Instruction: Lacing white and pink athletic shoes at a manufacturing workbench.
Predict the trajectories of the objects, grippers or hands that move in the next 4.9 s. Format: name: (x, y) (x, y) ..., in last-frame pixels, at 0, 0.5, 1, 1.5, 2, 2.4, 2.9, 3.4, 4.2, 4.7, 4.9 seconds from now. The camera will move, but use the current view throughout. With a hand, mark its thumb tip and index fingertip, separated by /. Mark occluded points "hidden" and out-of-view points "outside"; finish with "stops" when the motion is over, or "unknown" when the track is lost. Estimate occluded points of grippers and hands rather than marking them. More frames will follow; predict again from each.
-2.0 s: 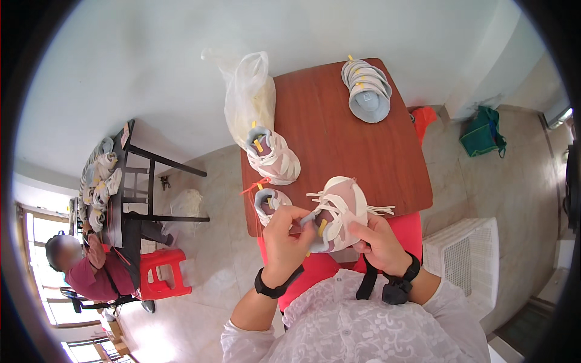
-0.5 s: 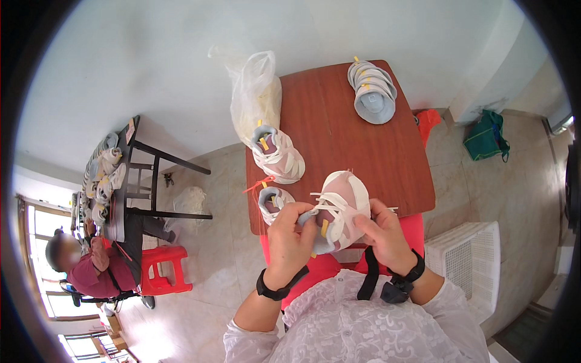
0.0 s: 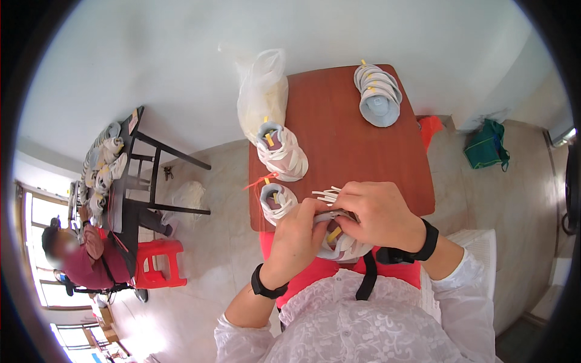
white and pink shoe upper: (343, 240) (344, 244) (345, 244) (345, 245) (345, 247) (351, 258) (344, 245) (343, 242) (345, 243) (348, 240) (348, 235)
green-handled lacing tool: (341, 210) (344, 210) (347, 206) (346, 208) (351, 213) (350, 218) (360, 206) (348, 209) (342, 204) (347, 201) (357, 202)
left hand: (321, 221)/(323, 208) (323, 221)/(325, 210) (326, 221)/(328, 207) (329, 223)/(328, 206) (330, 222)/(330, 208) (335, 231)/(341, 219) (323, 223)/(328, 209) (323, 224)/(328, 214) (330, 222)/(324, 211) (328, 213)/(326, 210) (325, 215)/(322, 211)
right hand: (341, 220)/(342, 210) (343, 218)/(343, 211) (346, 220)/(344, 208) (343, 221)/(344, 210) (343, 221)/(347, 210) (346, 231)/(351, 220) (353, 222)/(351, 211) (345, 219)/(345, 211) (339, 215)/(342, 208) (344, 214)/(346, 205) (352, 219)/(348, 206)

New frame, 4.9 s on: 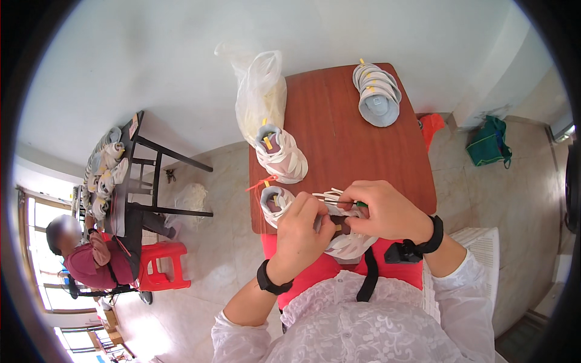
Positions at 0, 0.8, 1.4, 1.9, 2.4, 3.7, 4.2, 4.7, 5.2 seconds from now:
white and pink shoe upper: (348, 238) (341, 234) (341, 228) (335, 242) (333, 239) (336, 203) (340, 216) (344, 212) (340, 219)
green-handled lacing tool: (356, 204) (347, 211) (355, 206) (357, 213) (359, 208) (368, 218) (376, 208) (374, 209) (372, 216)
left hand: (324, 217)/(322, 214) (326, 221)/(323, 217) (330, 225)/(336, 211) (320, 218)/(326, 209) (316, 213)/(322, 204) (333, 220)/(314, 198) (333, 223)/(318, 190) (325, 222)/(313, 194) (325, 212)/(325, 194)
right hand: (351, 222)/(348, 209) (349, 220)/(352, 213) (353, 213)/(356, 204) (347, 221)/(347, 210) (343, 215)/(343, 206) (356, 224)/(364, 204) (365, 212)/(369, 193) (365, 215)/(369, 195) (362, 220)/(362, 209)

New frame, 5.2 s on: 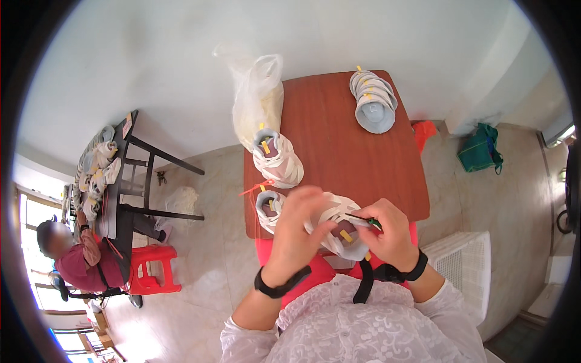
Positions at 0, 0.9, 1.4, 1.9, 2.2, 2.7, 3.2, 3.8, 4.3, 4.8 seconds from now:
white and pink shoe upper: (340, 224) (326, 205) (271, 148) (271, 150) (273, 149) (267, 146) (267, 152) (268, 159) stops
green-handled lacing tool: (370, 221) hidden hidden hidden hidden (289, 133) (278, 155) (282, 157) (281, 162) (286, 164)
left hand: (324, 217)/(325, 199) (318, 220)/(315, 197) (257, 176)/(249, 167) (272, 165)/(257, 148) (270, 166)/(255, 153) (268, 157)/(258, 151) (264, 161)/(259, 155) (267, 167)/(261, 154) (268, 169)/(264, 158) (271, 172)/(268, 158)
right hand: (360, 225)/(361, 215) (342, 214)/(344, 201) (285, 136)/(285, 124) (276, 146)/(280, 135) (278, 139)/(278, 128) (280, 138)/(274, 123) (279, 158)/(279, 152) (284, 161)/(284, 156) (284, 166)/(287, 160) (287, 171)/(288, 164)

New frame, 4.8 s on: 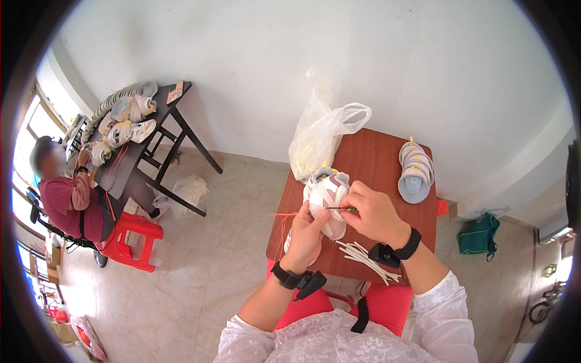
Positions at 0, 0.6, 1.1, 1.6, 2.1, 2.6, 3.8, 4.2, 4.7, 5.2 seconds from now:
white and pink shoe upper: (328, 200) (332, 202) (331, 204) (334, 205) (331, 201) (333, 203) (334, 206) (336, 210) (342, 221) (346, 224)
green-handled lacing tool: (346, 209) (353, 208) (355, 214) (357, 218) (356, 221) (357, 217) (360, 226) (369, 234) (374, 227) (386, 237)
left hand: (326, 209)/(324, 195) (335, 219)/(335, 203) (329, 215)/(330, 201) (334, 222)/(338, 211) (335, 222)/(332, 210) (333, 222)/(332, 208) (333, 224)/(336, 210) (325, 223)/(332, 207) (326, 228)/(336, 206) (341, 243)/(338, 213)
right hand: (344, 214)/(348, 209) (348, 214)/(355, 208) (348, 218)/(352, 211) (347, 221)/(351, 215) (344, 222)/(348, 218) (347, 221)/(349, 215) (350, 224)/(353, 219) (361, 215)/(354, 206) (366, 226)/(355, 218) (371, 232)/(376, 210)

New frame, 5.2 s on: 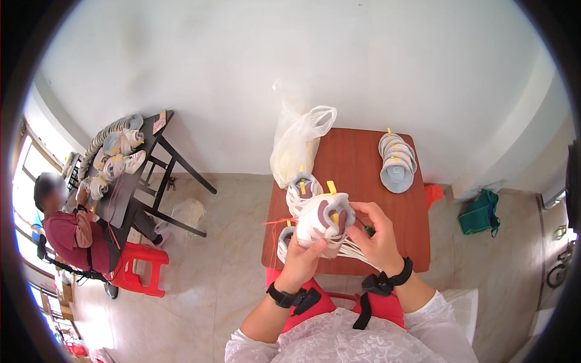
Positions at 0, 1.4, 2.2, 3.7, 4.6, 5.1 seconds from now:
white and pink shoe upper: (325, 221) (306, 190) stops
white and pink shoe upper: (397, 175) (391, 181) (396, 217) (411, 239) (402, 234) (355, 267)
nested stack of shoe uppers: (397, 152) (390, 156) (392, 185) (394, 191) stops
left hand: (323, 240)/(319, 213) (293, 243)/(284, 224) (345, 287)/(348, 281) (347, 303)/(352, 290) (338, 297)/(341, 286) (350, 281)/(362, 269)
right hand: (351, 226)/(354, 204) (389, 146)/(401, 139) (394, 213)/(408, 202) (354, 269)/(348, 277) (413, 230)/(420, 222) (367, 283)/(368, 273)

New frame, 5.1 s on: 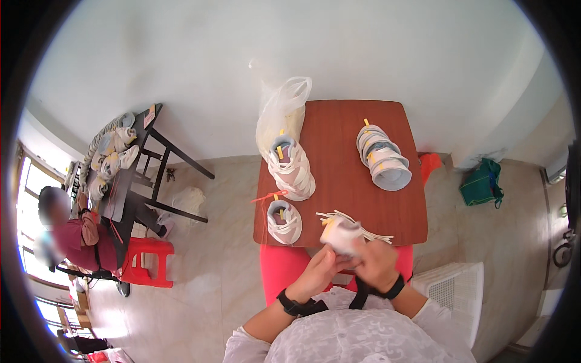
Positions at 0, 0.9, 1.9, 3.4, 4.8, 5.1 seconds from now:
white and pink shoe upper: (343, 236) (301, 246) (313, 245) (338, 247) (341, 253) (336, 248)
green-handled lacing tool: hidden hidden (384, 219) (397, 254) hidden (370, 247)
white shoelace: hidden (358, 213) (364, 211) (364, 261) (347, 265) (352, 264)
left hand: (337, 250)/(350, 239) (288, 247)/(294, 235) (308, 242)/(309, 226) (337, 255)/(343, 245) (342, 255)/(343, 245) (342, 253)/(340, 244)
right hand: (358, 254)/(357, 242) (370, 216)/(373, 215) (371, 217)/(374, 213) (381, 258)/(374, 260) (355, 291)/(347, 289) (365, 259)/(369, 247)

